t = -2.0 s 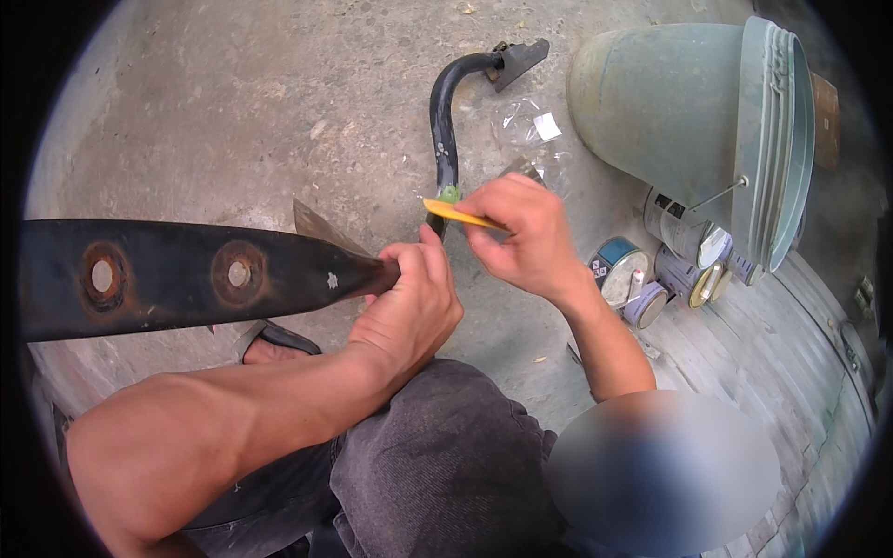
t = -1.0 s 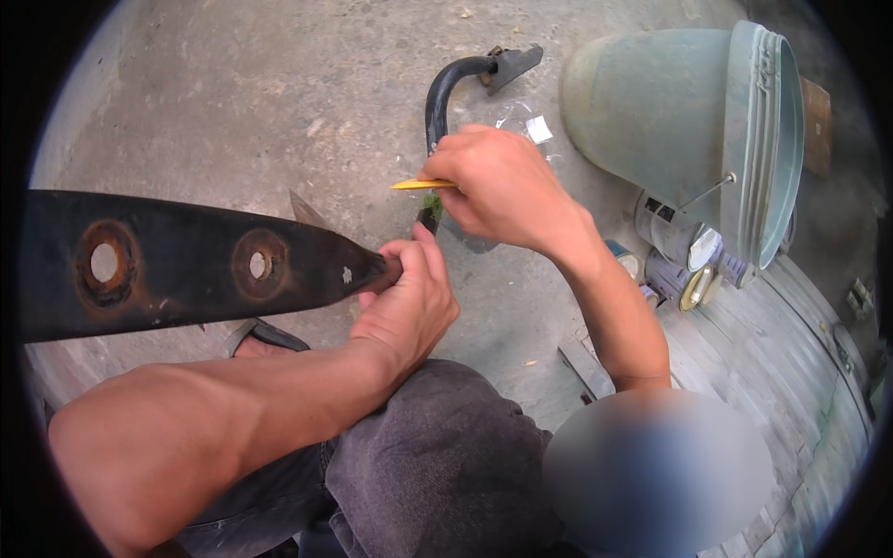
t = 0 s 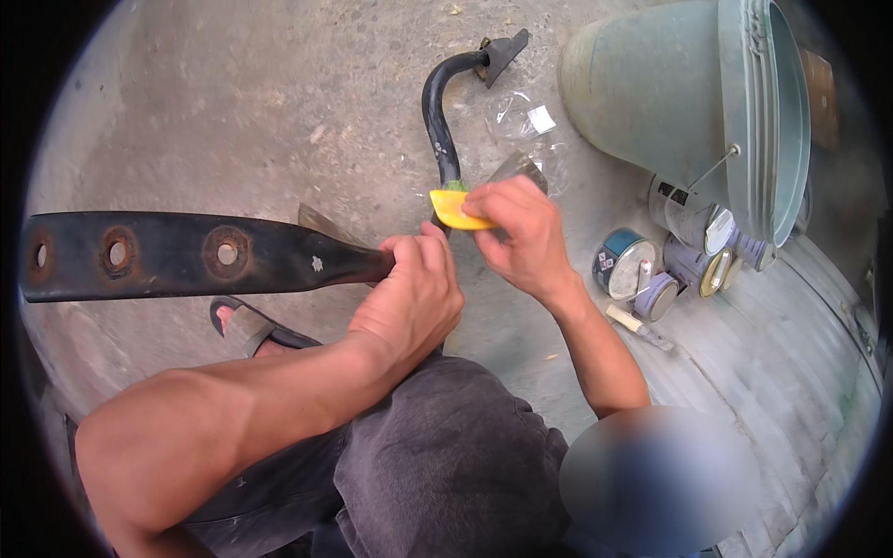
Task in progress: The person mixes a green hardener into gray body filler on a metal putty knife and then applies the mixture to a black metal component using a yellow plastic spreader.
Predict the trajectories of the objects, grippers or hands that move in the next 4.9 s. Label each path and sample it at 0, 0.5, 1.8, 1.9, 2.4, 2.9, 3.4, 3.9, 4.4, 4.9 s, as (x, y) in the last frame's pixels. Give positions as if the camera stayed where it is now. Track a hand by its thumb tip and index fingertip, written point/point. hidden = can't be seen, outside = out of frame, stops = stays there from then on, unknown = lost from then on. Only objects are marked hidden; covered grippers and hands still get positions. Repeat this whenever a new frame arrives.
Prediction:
yellow plastic spreader: (462, 209) (468, 196) (506, 200) (506, 188) (474, 183) (468, 187) (462, 191) (476, 206) (511, 186) (473, 151)
metal putty knife blade with green filler: (326, 227) (328, 227) (428, 288) (427, 289) (318, 208) (315, 207) (322, 209) (325, 214) (420, 280) (403, 277)
left hand: (425, 284)/(420, 252) (431, 286)/(421, 253) (379, 294)/(368, 287) (378, 295)/(366, 288) (415, 287)/(389, 261) (416, 289)/(397, 247) (421, 279)/(416, 241) (408, 286)/(397, 265) (373, 283)/(366, 268) (354, 274)/(346, 264)
right hand: (488, 225)/(479, 209) (495, 213)/(485, 196) (513, 211)/(518, 213) (523, 197)/(524, 195) (507, 181)/(493, 175) (496, 200)/(485, 192) (478, 206)/(483, 204) (485, 228)/(483, 218) (532, 201)/(532, 192) (509, 148)/(495, 148)

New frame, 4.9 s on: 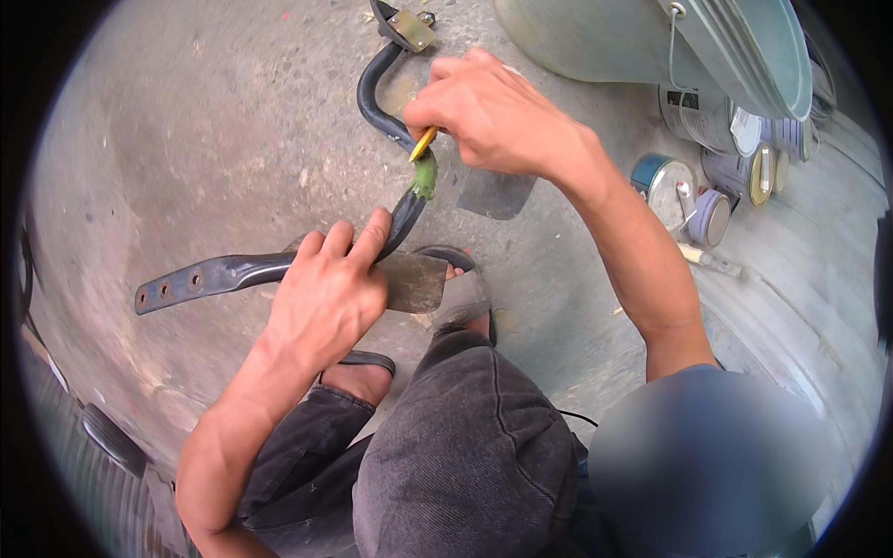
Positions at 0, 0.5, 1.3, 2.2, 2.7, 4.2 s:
curved black metal bar with bracket: (410, 208) (380, 186) (367, 173) (383, 177) (400, 194) (351, 164)
yellow plastic spreader: (424, 141) (462, 127) (458, 135) (449, 107) (430, 144) (433, 139)
metal putty knife blade with green filler: (405, 280) (379, 268) (372, 269) (376, 271) (395, 276) (336, 278)
left hand: (357, 292)/(349, 285) (315, 297)/(326, 267) (323, 286)/(333, 264) (341, 286)/(349, 270) (344, 309)/(340, 282) (344, 301)/(331, 238)
right hand: (459, 122)/(443, 129) (495, 136)/(478, 131) (488, 148)/(479, 144) (493, 109)/(474, 103) (474, 122)/(445, 127) (446, 159)/(456, 162)

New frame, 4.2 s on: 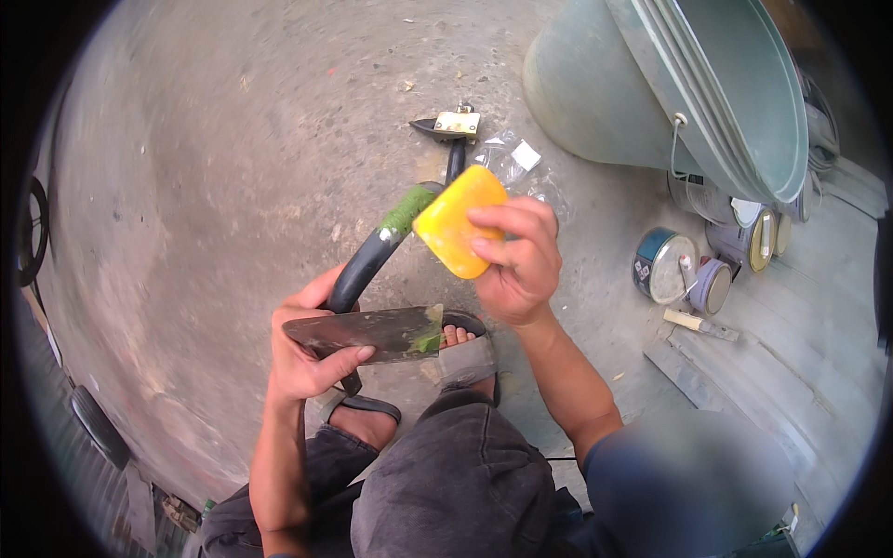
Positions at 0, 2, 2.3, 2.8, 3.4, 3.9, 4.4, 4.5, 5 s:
curved black metal bar with bracket: (389, 236) (369, 248) (373, 241) (370, 251) (367, 246) (367, 243) (390, 249) (396, 246) (389, 247)
yellow plastic spreader: (463, 222) (426, 218) (432, 241) (422, 230) (423, 228) (427, 237) (453, 215) (421, 205) (381, 218)
metal putty knife blade with green filler: (367, 335) (359, 340) (359, 337) (363, 341) (356, 339) (355, 342) (390, 346) (396, 346) (390, 341)
left hand: (373, 356)/(366, 299) (361, 357)/(354, 334) (362, 356)/(356, 332) (363, 359)/(358, 336) (359, 359)/(352, 336) (356, 362)/(351, 337) (374, 363)/(364, 345) stops
right hand: (472, 240)/(482, 246) (453, 236)/(450, 243) (450, 258)/(448, 265) (446, 248)/(443, 255) (444, 251)/(441, 258) (442, 260)/(448, 265) (489, 208)/(471, 210) (459, 183)/(436, 185) (404, 191)/(391, 201)

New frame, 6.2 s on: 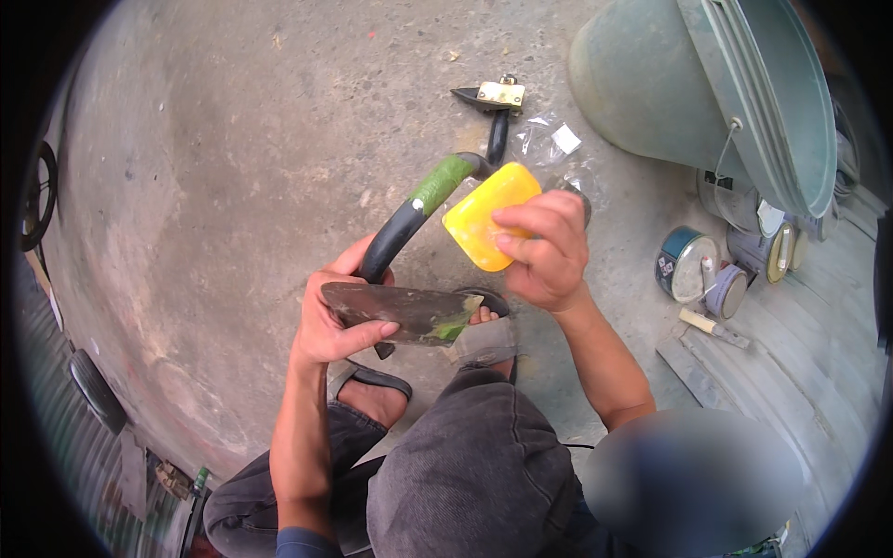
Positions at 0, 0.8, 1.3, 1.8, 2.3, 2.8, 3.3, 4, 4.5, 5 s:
curved black metal bar with bracket: (414, 211) (419, 213) (417, 209) (450, 220) (461, 179) (444, 167) (435, 164) (423, 191) (425, 211) (448, 223)
yellow plastic spreader: (493, 216) (483, 207) (468, 234) (497, 152) (550, 156) (518, 245) (495, 300) (479, 255) (541, 239) (505, 181)
metal putty knife blade with green filler: (400, 312) (405, 315) (403, 311) (443, 319) (407, 282) (400, 256) (393, 254) (391, 261) (457, 290) (474, 298)
left hand: (392, 332)/(386, 309) (396, 336)/(394, 309) (396, 329)/(396, 291) (423, 341)/(413, 325) (396, 299)/(400, 272) (360, 256)/(373, 238) (354, 251)/(366, 232) (403, 277)/(394, 248) (427, 286)/(428, 269) (443, 304)/(442, 285)
right hand: (506, 243)/(504, 241) (497, 233)/(501, 236) (485, 254)/(484, 256) (517, 163)/(505, 138) (569, 165)/(583, 150) (535, 268)/(547, 254) (510, 286)/(513, 279) (503, 250)/(512, 248) (560, 216)/(550, 189) (527, 189)/(508, 170)

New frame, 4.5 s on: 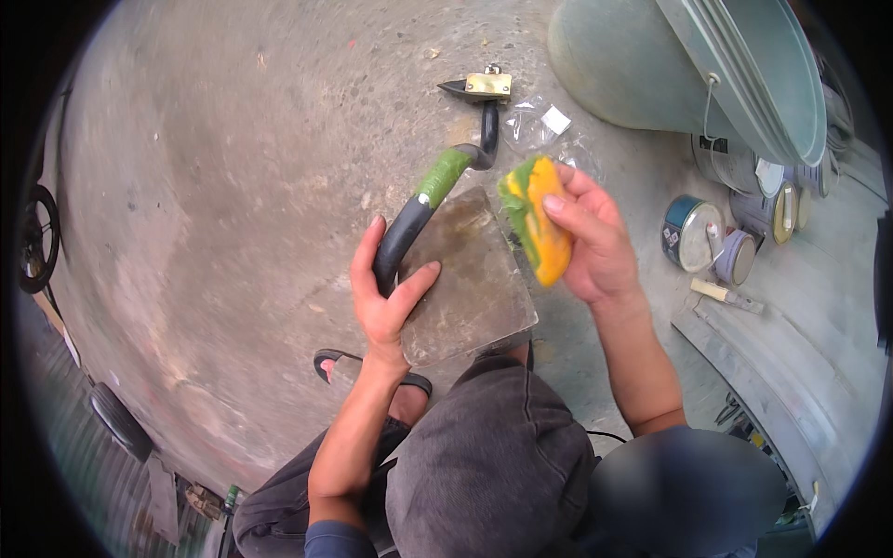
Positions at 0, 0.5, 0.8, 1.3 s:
curved black metal bar with bracket: (421, 205) (446, 214) (459, 216) (467, 222)
yellow plastic spreader: (537, 219) (493, 165) (486, 188) (509, 185)
metal putty knife blade with green filler: (462, 279) (479, 286) (490, 292) (493, 297)
left hand: (432, 278)/(430, 261) (449, 295)/(446, 276) (456, 307)/(451, 283) (457, 319)/(454, 291)
right hand: (553, 193)/(541, 169) (516, 171)/(494, 154) (515, 202)/(489, 184) (527, 195)/(508, 178)

